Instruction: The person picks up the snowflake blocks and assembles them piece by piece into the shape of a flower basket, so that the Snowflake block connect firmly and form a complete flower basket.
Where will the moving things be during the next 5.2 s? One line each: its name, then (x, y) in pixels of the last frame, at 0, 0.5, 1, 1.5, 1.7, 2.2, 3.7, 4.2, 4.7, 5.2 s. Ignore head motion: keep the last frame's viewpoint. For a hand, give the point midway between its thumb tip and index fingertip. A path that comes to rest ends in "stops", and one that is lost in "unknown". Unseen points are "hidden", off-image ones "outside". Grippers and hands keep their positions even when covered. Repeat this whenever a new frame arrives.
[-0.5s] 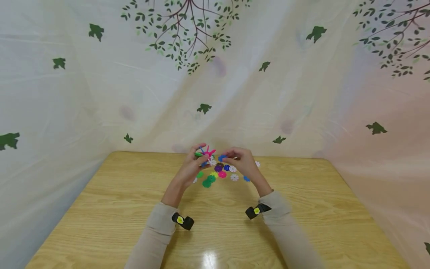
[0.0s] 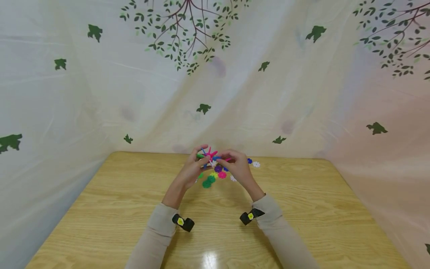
blue snowflake block: (246, 179) (246, 179) (246, 179) (246, 179) (246, 179) (246, 179) (245, 176) (229, 155) (222, 155) (220, 155)
right hand: (218, 158) (217, 159) (218, 159) (218, 159) (216, 158) (220, 158) (245, 174) (230, 153) (223, 151) (222, 153)

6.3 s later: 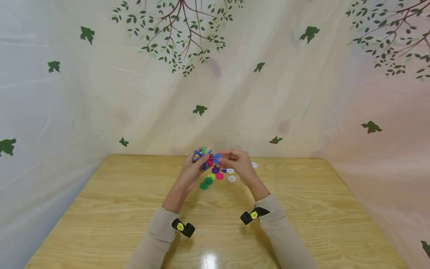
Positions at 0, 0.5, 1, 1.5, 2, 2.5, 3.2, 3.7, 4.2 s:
multicolored snowflake block assembly: (206, 158) (194, 156) (194, 157) (198, 159) (205, 161) (205, 161) (201, 160) stops
blue snowflake block: (216, 159) (205, 156) (206, 157) (209, 162) (216, 167) (216, 168) (204, 170) (201, 171) (200, 171)
white snowflake block: (232, 179) (232, 179) (230, 179) (228, 172) (218, 155) (216, 156) (211, 162) stops
left hand: (207, 151) (196, 150) (195, 149) (201, 152) (209, 155) (210, 156) (206, 153) stops
right hand: (219, 156) (229, 168) (231, 179) (229, 170) (220, 154) (218, 155) (215, 162) (228, 161) (242, 170)

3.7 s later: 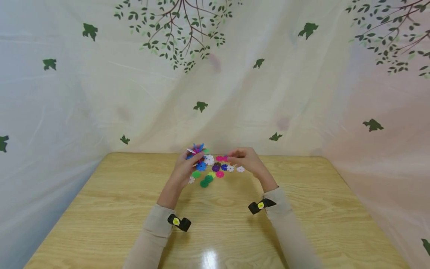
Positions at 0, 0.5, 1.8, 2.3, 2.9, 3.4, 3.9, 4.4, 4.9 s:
white snowflake block: (209, 160) (209, 159) (211, 162) (213, 164) (214, 163) (207, 160) (202, 161) (200, 163) (199, 165)
white snowflake block: (241, 170) (240, 169) (219, 153) (217, 154) (216, 154) (212, 153) (209, 157) (207, 158) (207, 161)
right hand: (228, 158) (241, 167) (220, 150) (217, 152) (217, 152) (215, 153) (221, 152) (248, 155) (252, 160)

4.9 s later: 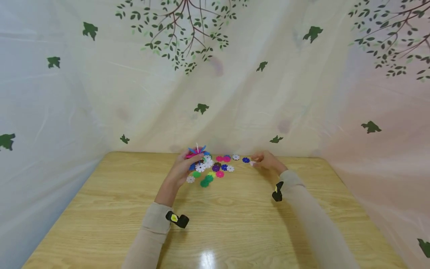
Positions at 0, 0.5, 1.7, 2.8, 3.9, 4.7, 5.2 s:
multicolored snowflake block assembly: (198, 158) (198, 158) (205, 163) (206, 163) (199, 158) (206, 163) (207, 163)
white snowflake block: (208, 163) (208, 163) (213, 167) (214, 169) (203, 164) (210, 171) (212, 172)
white snowflake block: (253, 164) (253, 167) (220, 158) (217, 161) (208, 156) (216, 164) (219, 167)
pink snowflake block: (220, 174) (220, 174) (220, 174) (220, 174) (220, 175) (218, 153) (219, 156)
left hand: (203, 152) (204, 151) (209, 155) (209, 155) (199, 151) (208, 154) (210, 157)
right hand: (253, 162) (254, 167) (221, 157) (217, 159) (222, 176) (219, 151) (220, 153)

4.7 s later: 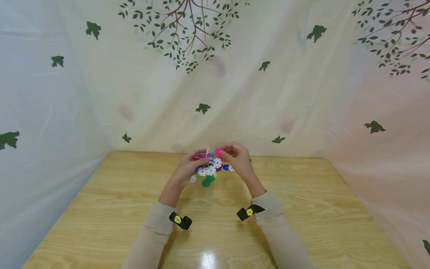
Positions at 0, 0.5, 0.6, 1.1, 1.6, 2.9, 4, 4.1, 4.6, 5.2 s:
multicolored snowflake block assembly: (207, 162) (208, 163) (209, 164) (210, 166) (208, 159) (198, 158) (205, 161) (205, 161) (206, 160) (209, 156)
pink snowflake block: (219, 152) (220, 155) (220, 155) (221, 158) (221, 155) (210, 158) (216, 164) (217, 164) (217, 165) (221, 161)
green snowflake block: (206, 182) (206, 182) (206, 182) (206, 182) (206, 182) (206, 184) (217, 155) (217, 155) (217, 154) (222, 151)
left hand: (209, 154) (212, 156) (212, 156) (214, 160) (209, 151) (200, 149) (208, 154) (208, 154) (210, 152) (208, 149)
right hand: (221, 150) (221, 153) (220, 153) (221, 156) (223, 153) (206, 186) (219, 153) (219, 153) (220, 153) (223, 150)

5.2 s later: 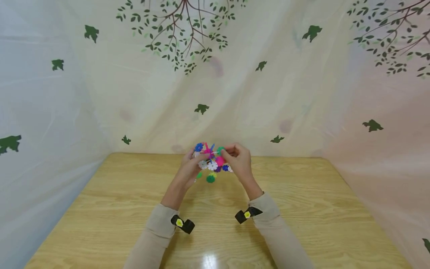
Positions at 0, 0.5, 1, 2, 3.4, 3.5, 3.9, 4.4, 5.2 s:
multicolored snowflake block assembly: (208, 156) (197, 156) (194, 156) (199, 162) (204, 161) (204, 161) (201, 159) (193, 159) (196, 162)
pink snowflake block: (220, 161) (206, 165) (201, 165) (204, 173) (209, 173) (209, 172) (201, 171) (189, 170) (191, 173)
green snowflake block: (220, 151) (210, 157) (206, 157) (211, 165) (216, 166) (216, 165) (209, 167) (197, 167) (200, 170)
green snowflake block: (210, 179) (210, 179) (210, 179) (218, 155) (213, 154) (214, 155) (213, 159) (202, 161) (206, 165)
left hand: (207, 150) (201, 148) (196, 149) (204, 156) (209, 155) (207, 153) (207, 153) (197, 153) (200, 156)
right hand: (222, 150) (213, 156) (211, 174) (219, 153) (216, 154) (216, 153) (215, 158) (217, 164) (219, 169)

